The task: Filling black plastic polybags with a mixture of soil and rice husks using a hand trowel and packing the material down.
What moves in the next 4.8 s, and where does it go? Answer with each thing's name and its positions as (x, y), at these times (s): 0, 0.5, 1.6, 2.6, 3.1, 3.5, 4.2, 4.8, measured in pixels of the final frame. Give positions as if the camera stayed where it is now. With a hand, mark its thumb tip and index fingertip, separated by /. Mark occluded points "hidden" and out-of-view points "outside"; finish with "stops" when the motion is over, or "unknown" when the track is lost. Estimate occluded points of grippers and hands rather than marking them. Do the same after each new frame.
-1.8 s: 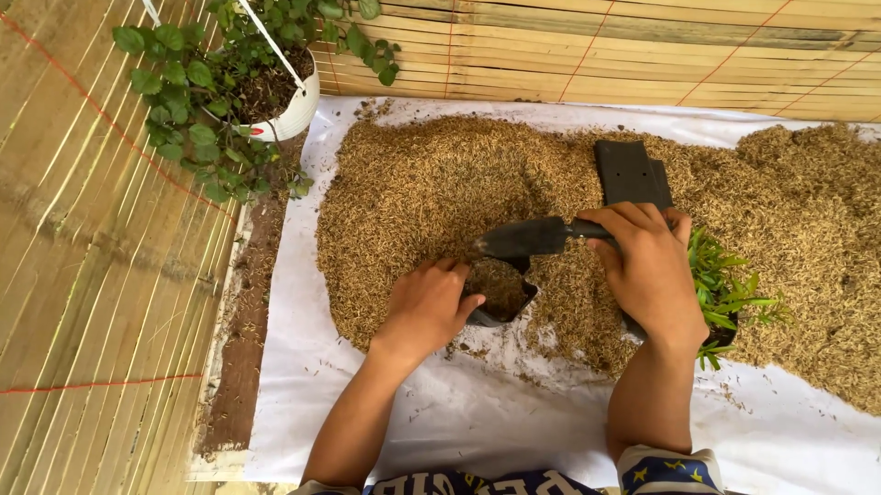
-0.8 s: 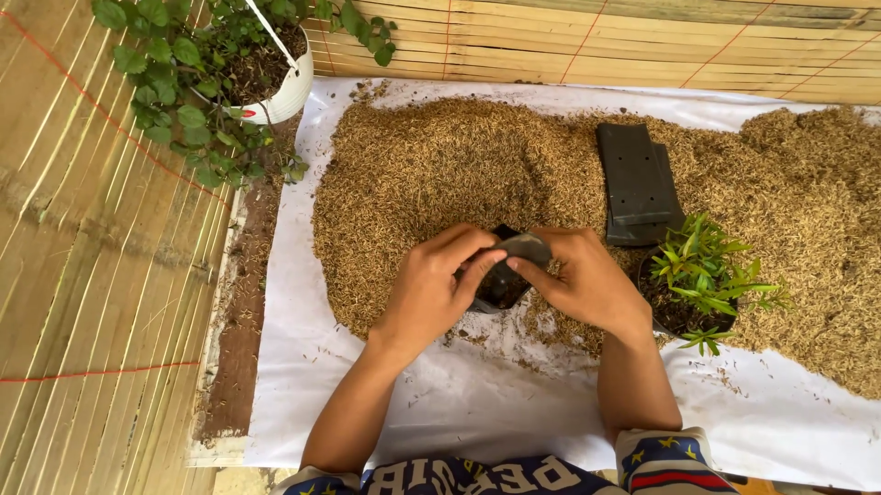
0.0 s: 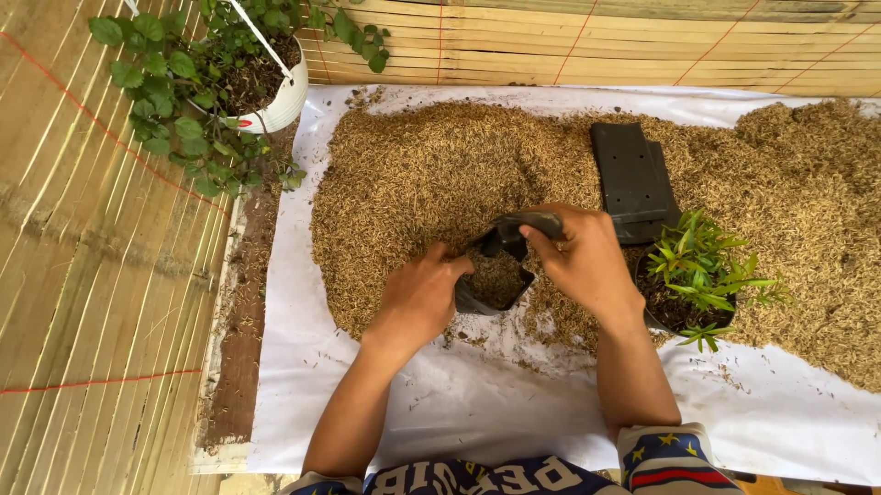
black hand trowel: (520, 230) (518, 232) (496, 250) (533, 235) (530, 232) (515, 232) (500, 238) (530, 227)
left hand: (441, 292)/(469, 274) (437, 296)/(460, 288) (455, 305)/(463, 296) (494, 316)/(494, 315) (471, 300)/(476, 306) (456, 289)/(458, 300) (444, 293)/(452, 292) (444, 300)/(454, 294)
right hand: (530, 235)/(515, 226) (528, 240)/(514, 232) (509, 256)/(495, 245) (544, 238)/(541, 244) (540, 234)/(541, 245) (522, 241)/(510, 242) (510, 247)/(492, 234) (544, 233)/(532, 230)

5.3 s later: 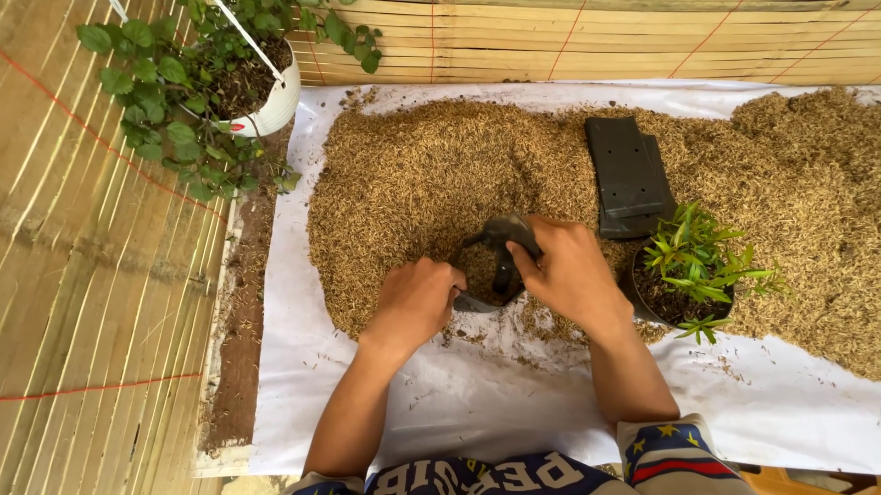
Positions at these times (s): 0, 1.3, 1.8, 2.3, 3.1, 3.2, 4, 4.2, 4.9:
black hand trowel: (508, 238) (487, 233) (520, 216) (507, 230) (505, 229) (510, 220) (494, 176) (500, 169) (494, 207)
left hand: (443, 297)/(461, 293) (444, 294)/(453, 308) (449, 294)/(449, 308) (449, 294)/(457, 299) (449, 296)/(456, 303) (459, 298)/(461, 274) (499, 265)/(496, 253) (479, 278)/(473, 260) (462, 299)/(461, 280)
right hand: (514, 252)/(508, 253) (494, 239)/(480, 232) (529, 227)/(520, 216) (514, 242)/(503, 230) (518, 240)/(503, 226) (520, 231)/(504, 216) (491, 248)/(488, 224) (535, 207)/(531, 188) (526, 224)/(522, 223)

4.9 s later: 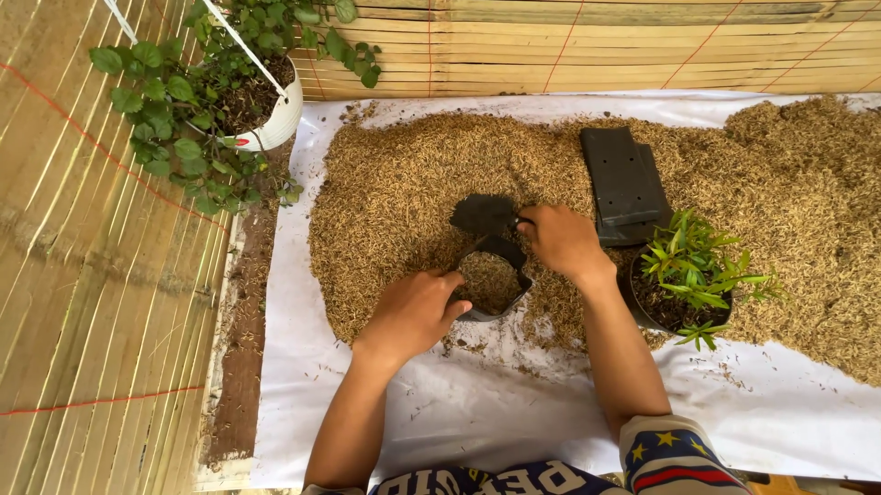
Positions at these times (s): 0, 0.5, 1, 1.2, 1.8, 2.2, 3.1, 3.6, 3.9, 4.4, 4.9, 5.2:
black hand trowel: (493, 216) (480, 215) (470, 214) (479, 198) (517, 222) (469, 241) (515, 237) (511, 232) (492, 242) (519, 233) (516, 253) (508, 250)
left hand: (462, 307)/(461, 287) (463, 308)/(457, 283) (462, 311)/(456, 283) (459, 309)/(453, 283) (461, 275)/(440, 260) (437, 238)/(447, 233) (450, 282)/(448, 276) (448, 304)/(459, 293) (445, 297)/(455, 289) (459, 317)/(460, 310) (473, 327)/(475, 314) (451, 312)/(456, 304)
right hand: (524, 232)/(520, 231) (505, 230)/(498, 222) (489, 232)/(480, 226) (512, 219)/(506, 211) (566, 232)/(550, 205) (482, 268)/(468, 235) (519, 236)/(508, 231) (518, 236)/(507, 232) (494, 252)/(482, 242) (523, 238)/(514, 226) (517, 258)/(518, 266) (509, 255)/(504, 261)

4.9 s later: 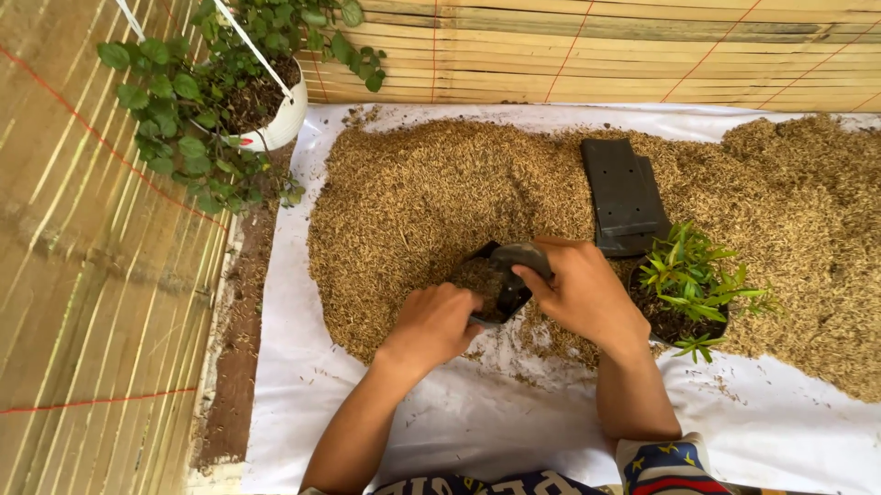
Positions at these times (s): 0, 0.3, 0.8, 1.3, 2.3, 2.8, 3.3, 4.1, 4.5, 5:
black hand trowel: (518, 263) (509, 259) (506, 242) (511, 243) (517, 256) (506, 240) (527, 248) (498, 245) stops
left hand: (472, 336)/(474, 322) (450, 319)/(455, 311) (451, 323)/(458, 316) (449, 325)/(451, 310) (451, 321)/(458, 315) (451, 327)/(451, 310) (485, 333)/(489, 330) (453, 329)/(452, 313) stops
right hand: (519, 267)/(520, 275) (510, 264)/(505, 270) (508, 248)/(497, 244) (516, 249)/(513, 248) (518, 263)/(507, 255) (512, 246)/(500, 238) (528, 252)/(522, 246) (500, 253)/(493, 257) (502, 250)/(492, 243) (500, 250)/(489, 242)

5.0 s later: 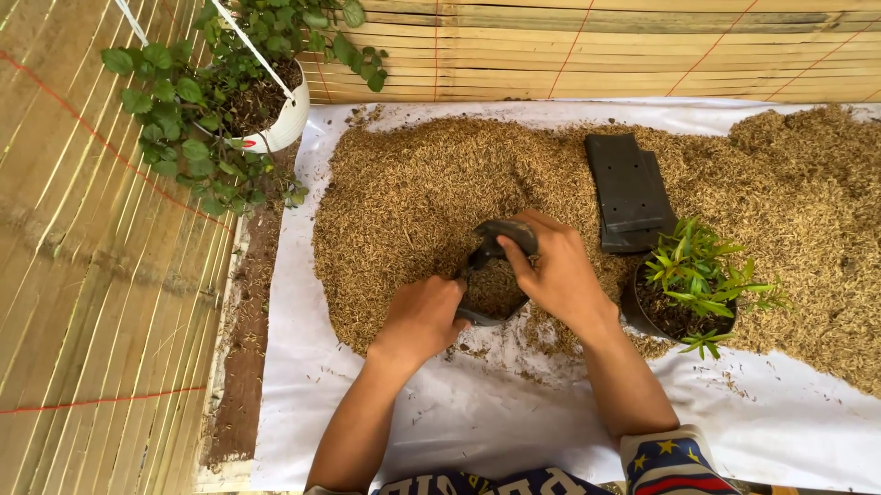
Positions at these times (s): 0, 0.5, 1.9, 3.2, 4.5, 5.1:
black hand trowel: (501, 238) (532, 236) (532, 217) (497, 211) (474, 227) (514, 216)
left hand: (459, 328)/(458, 308) (460, 330)/(465, 317) (497, 290)/(491, 266) (496, 324)/(462, 296) (491, 328)/(463, 300) (485, 322)/(457, 295)
right hand: (504, 247)/(492, 239) (537, 242)/(529, 236) (533, 225)/(532, 203) (526, 220)/(526, 214) (496, 235)/(492, 243) (557, 216)/(547, 209)

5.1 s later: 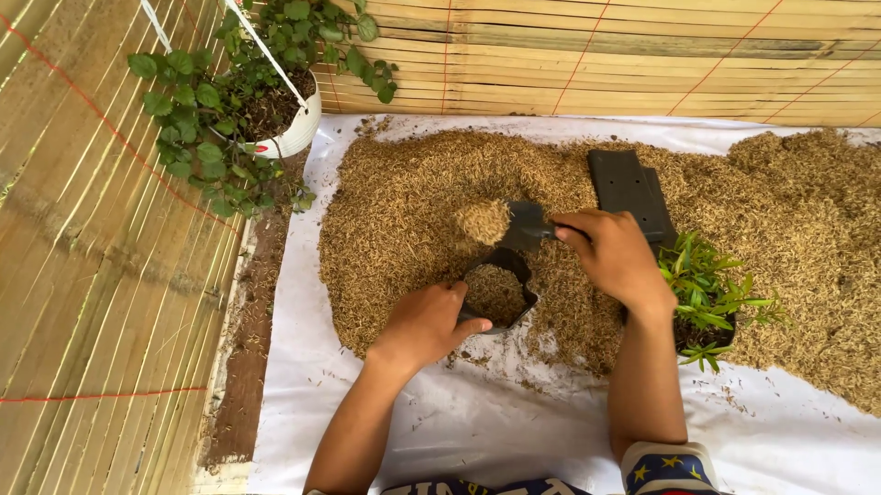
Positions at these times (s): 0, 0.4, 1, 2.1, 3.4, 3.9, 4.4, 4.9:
black hand trowel: (518, 224) (532, 224) (514, 272) (534, 243) (515, 247) (521, 259) (504, 246) (528, 251)
left hand: (487, 327)/(460, 301) (492, 295)/(460, 270) (499, 276)/(502, 272) (471, 335)/(481, 328) (465, 322)/(473, 321) (464, 326)/(470, 325) (460, 327)/(465, 333) (462, 301)/(469, 302)
right hand: (560, 225)/(550, 218) (579, 237)/(567, 218) (506, 281)/(497, 274) (539, 253)/(542, 271) (520, 253)/(514, 250) (523, 268)/(521, 274) (507, 252)/(501, 255) (538, 263)/(541, 279)

